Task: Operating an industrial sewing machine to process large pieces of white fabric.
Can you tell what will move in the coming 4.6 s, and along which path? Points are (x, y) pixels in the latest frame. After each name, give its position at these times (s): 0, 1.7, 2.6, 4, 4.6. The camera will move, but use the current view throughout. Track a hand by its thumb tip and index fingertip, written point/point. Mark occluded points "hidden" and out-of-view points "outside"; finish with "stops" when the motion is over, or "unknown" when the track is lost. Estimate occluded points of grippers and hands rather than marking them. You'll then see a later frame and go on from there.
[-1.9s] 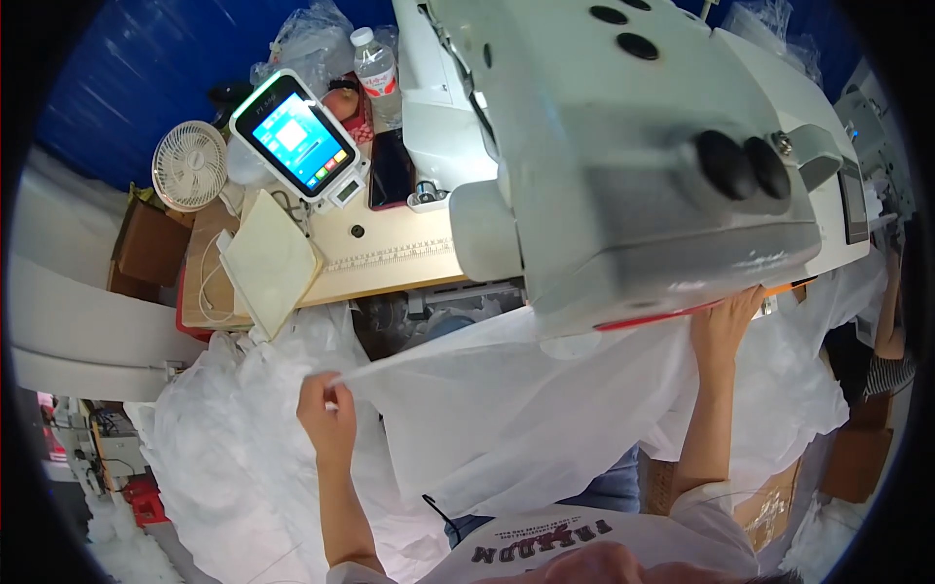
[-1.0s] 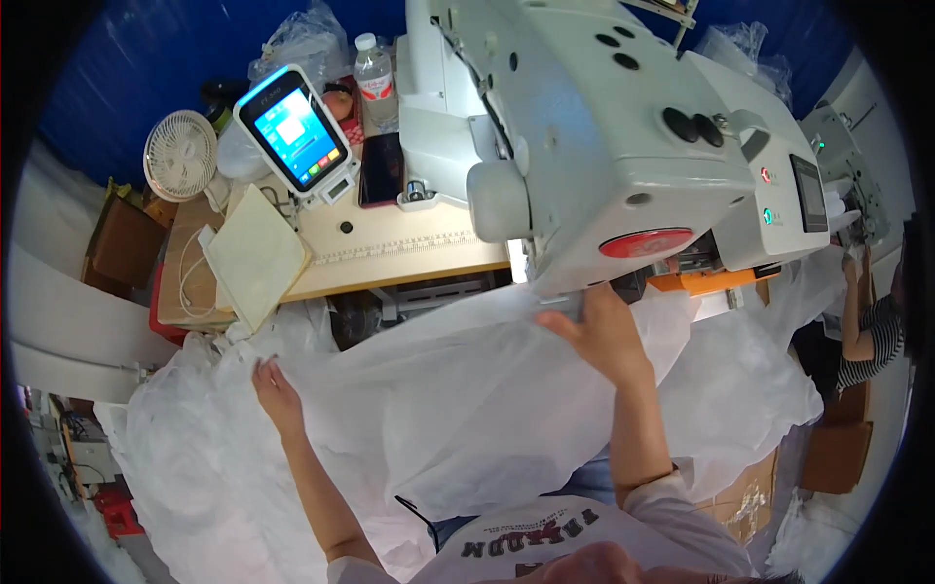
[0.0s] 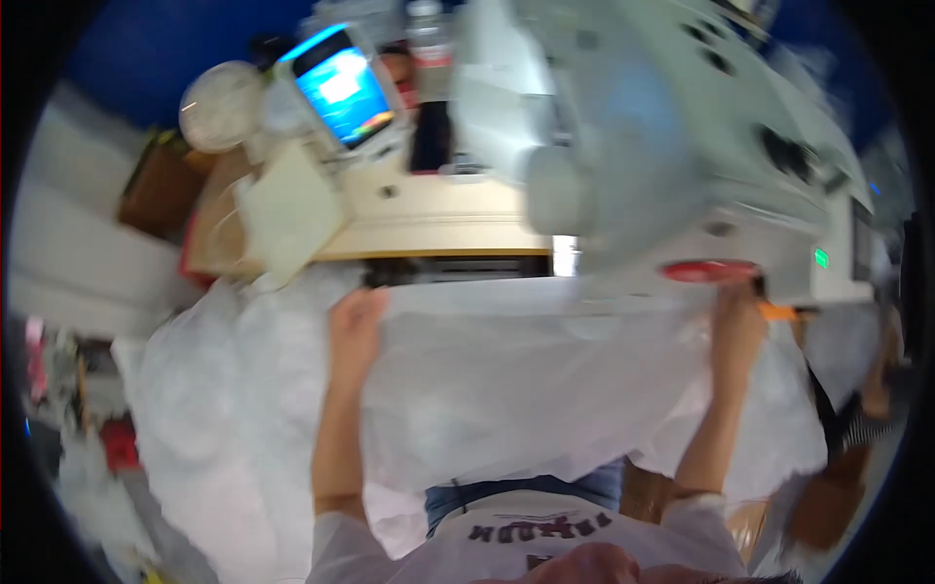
white translucent fabric piece: (526, 380) (655, 444) (732, 416) (732, 416) hidden
white translucent fabric piece: hidden (354, 422) (410, 422) (494, 417) (469, 394)
left hand: (383, 294)/(377, 317) (523, 386)/(506, 346) (367, 384)/(364, 376) (384, 340)/(380, 346) (329, 336)/(335, 338)
right hand: (729, 286)/(733, 298) (759, 405)/(762, 382) (523, 340)/(518, 349) (654, 342)/(656, 335) (643, 301)/(644, 305)

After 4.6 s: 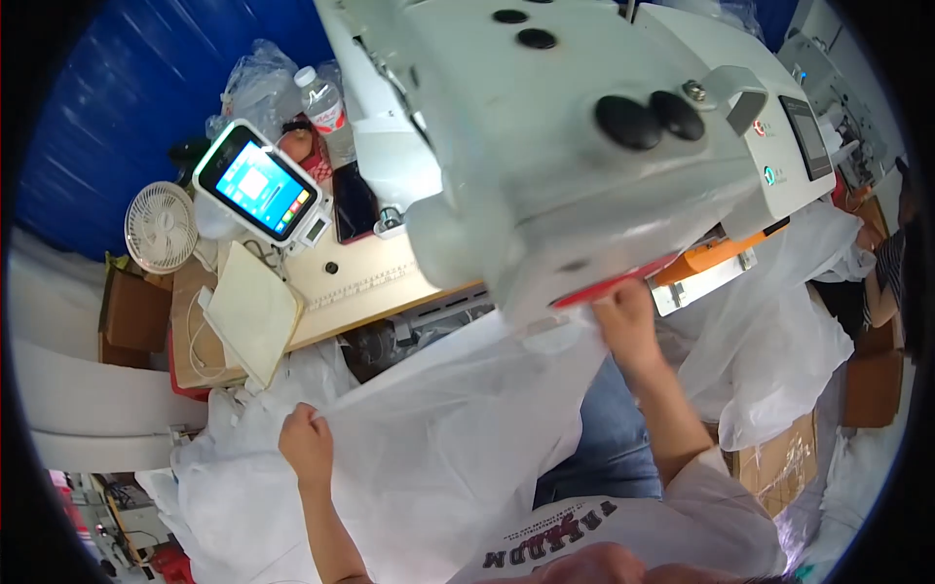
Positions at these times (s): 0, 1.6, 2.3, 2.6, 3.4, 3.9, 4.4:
white translucent fabric piece: (460, 438) (498, 424) (523, 398) (504, 407) (485, 450) (504, 420) (579, 394)
left hand: (318, 424)/(325, 425) (337, 395)/(334, 408) (313, 387)/(311, 386) (317, 390)/(317, 390) (300, 443)/(300, 464) (324, 422)/(326, 430) (353, 359)/(352, 361)
right hand: (595, 290)/(599, 292) (685, 235)/(696, 224) (584, 298)/(612, 263) (521, 323)/(553, 294) (638, 294)/(650, 288) (694, 240)/(702, 226) (629, 301)/(640, 274)

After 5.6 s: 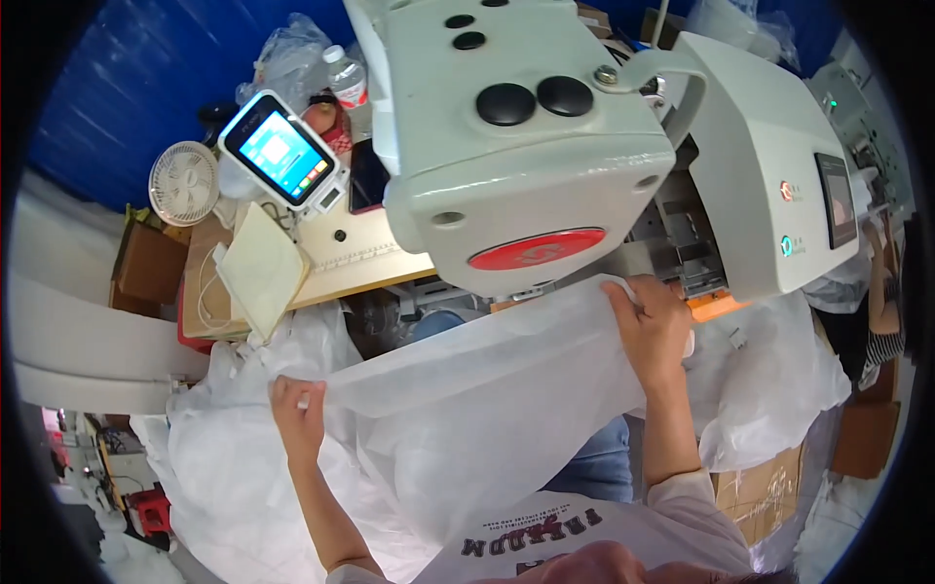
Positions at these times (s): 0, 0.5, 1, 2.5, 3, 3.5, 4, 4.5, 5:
white translucent fabric piece: (482, 409) (472, 401) (471, 410) (736, 347) (736, 347) (736, 347) hidden hidden hidden
white translucent fabric piece: hidden hidden hidden (466, 431) (445, 425) (444, 409) (421, 433) (452, 428) (479, 411)
left hand: (316, 397)/(312, 395) (379, 381)/(370, 394) (291, 400)/(295, 407) (372, 420)/(372, 404) (304, 396)/(308, 389) (298, 413)/(297, 408) (272, 466)/(274, 467) (271, 400)/(272, 404) (317, 381)/(309, 377)
right hand: (630, 297)/(643, 290) (689, 258)/(692, 247) (700, 283)/(706, 265) (565, 369)/(571, 349) (571, 322)/(565, 325) (578, 297)/(582, 303) (583, 289)/(593, 266) (638, 321)/(650, 304) (685, 268)/(693, 271)

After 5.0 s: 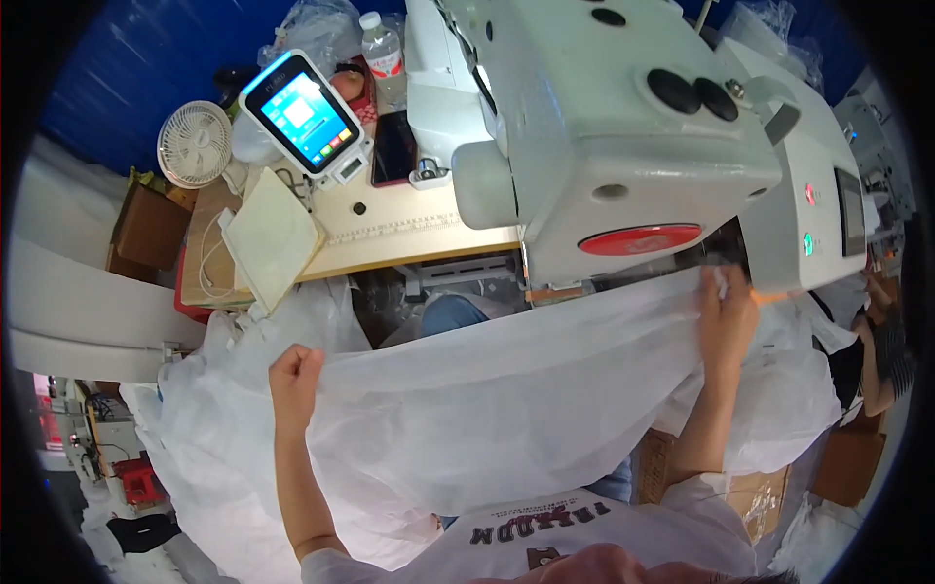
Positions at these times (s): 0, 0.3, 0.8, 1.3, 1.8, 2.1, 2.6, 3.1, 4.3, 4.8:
white translucent fabric piece: (497, 401) (489, 386) (509, 377) (513, 357) (493, 390) (493, 388) (516, 383) (490, 390) (498, 383) (490, 375)
left hand: (321, 359)/(312, 354) (314, 347)/(306, 332) (328, 351)/(321, 347) (359, 282)/(361, 272) (282, 360)/(288, 349) (302, 364)/(296, 380) (331, 402)/(332, 394) (283, 414)/(291, 409) (340, 345)/(338, 340) (278, 391)/(259, 399)
right hand: (710, 274)/(715, 278) (702, 248)/(708, 235) (614, 296)/(623, 274) (556, 278)/(579, 261) (682, 307)/(686, 312) (670, 283)/(681, 287) (712, 252)/(722, 238) (595, 301)/(618, 275) (704, 277)/(711, 277) unknown

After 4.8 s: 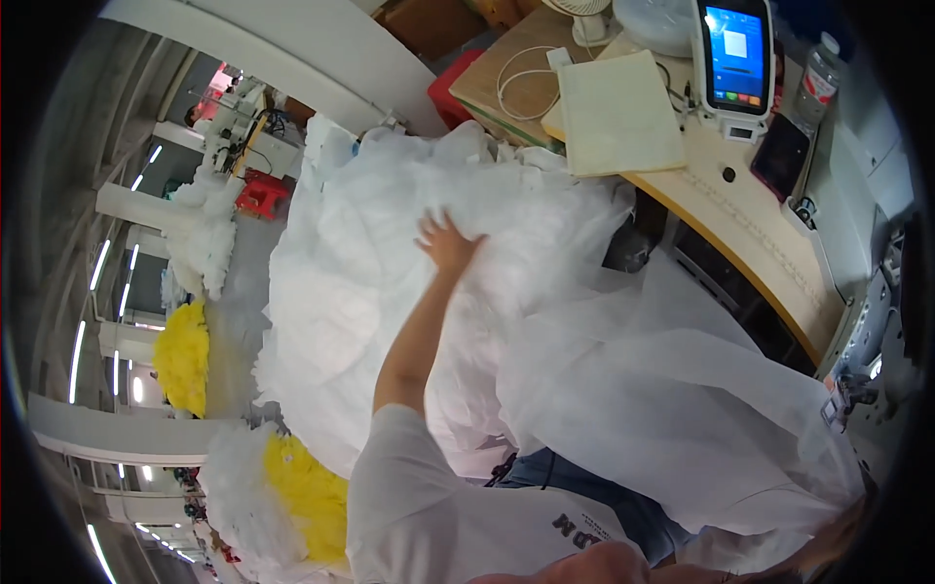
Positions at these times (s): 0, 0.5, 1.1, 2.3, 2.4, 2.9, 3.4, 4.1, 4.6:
white translucent fabric piece: (689, 407) (665, 388) (756, 469) hidden hidden hidden hidden hidden hidden
white translucent fabric piece: hidden hidden (501, 313) (713, 462) (729, 476) (719, 415) (702, 404) (696, 384) (717, 426)
left hand: (473, 232)/(448, 221) (554, 309)/(553, 281) (629, 328)/(616, 310) (671, 366)/(678, 366) (659, 427)/(665, 425) (637, 275)/(643, 267) (563, 274)/(566, 273) (505, 205)/(510, 201) (579, 250)/(567, 259)

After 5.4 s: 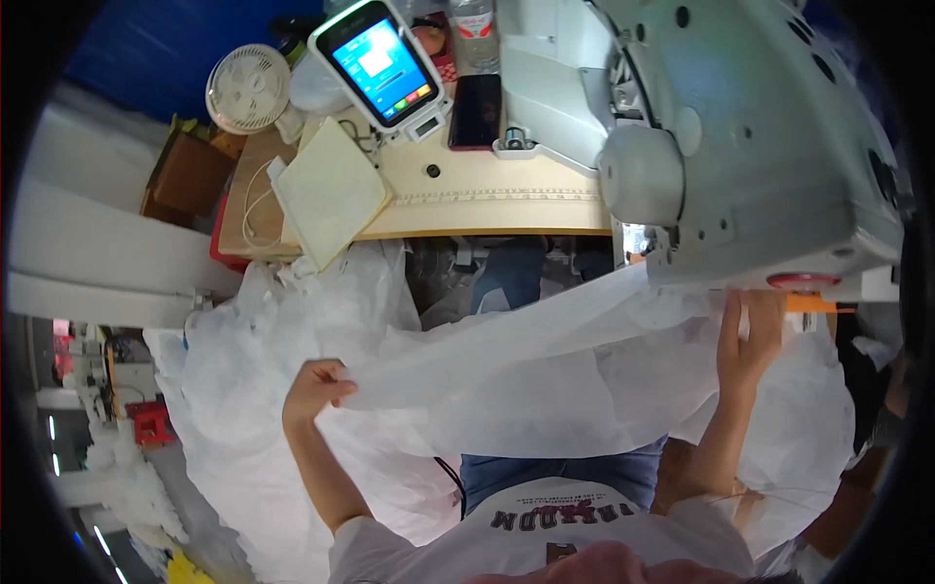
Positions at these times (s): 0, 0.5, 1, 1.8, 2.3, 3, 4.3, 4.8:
white translucent fabric piece: (548, 380) (533, 377) (574, 388) (559, 369) (518, 379) (568, 380) hidden (571, 338)
left hand: (347, 385)/(346, 388) (314, 326)/(315, 322) (359, 325)/(354, 331) (391, 327)/(384, 321) (343, 382)/(344, 388) (383, 324)/(382, 330) (333, 383)/(327, 383) (281, 352)/(267, 374)
right hand: (750, 289)/(761, 277) (650, 281)/(673, 263) (744, 324)/(747, 334) (775, 285)/(779, 285) (703, 296)/(714, 290) (718, 351)/(718, 350) unknown

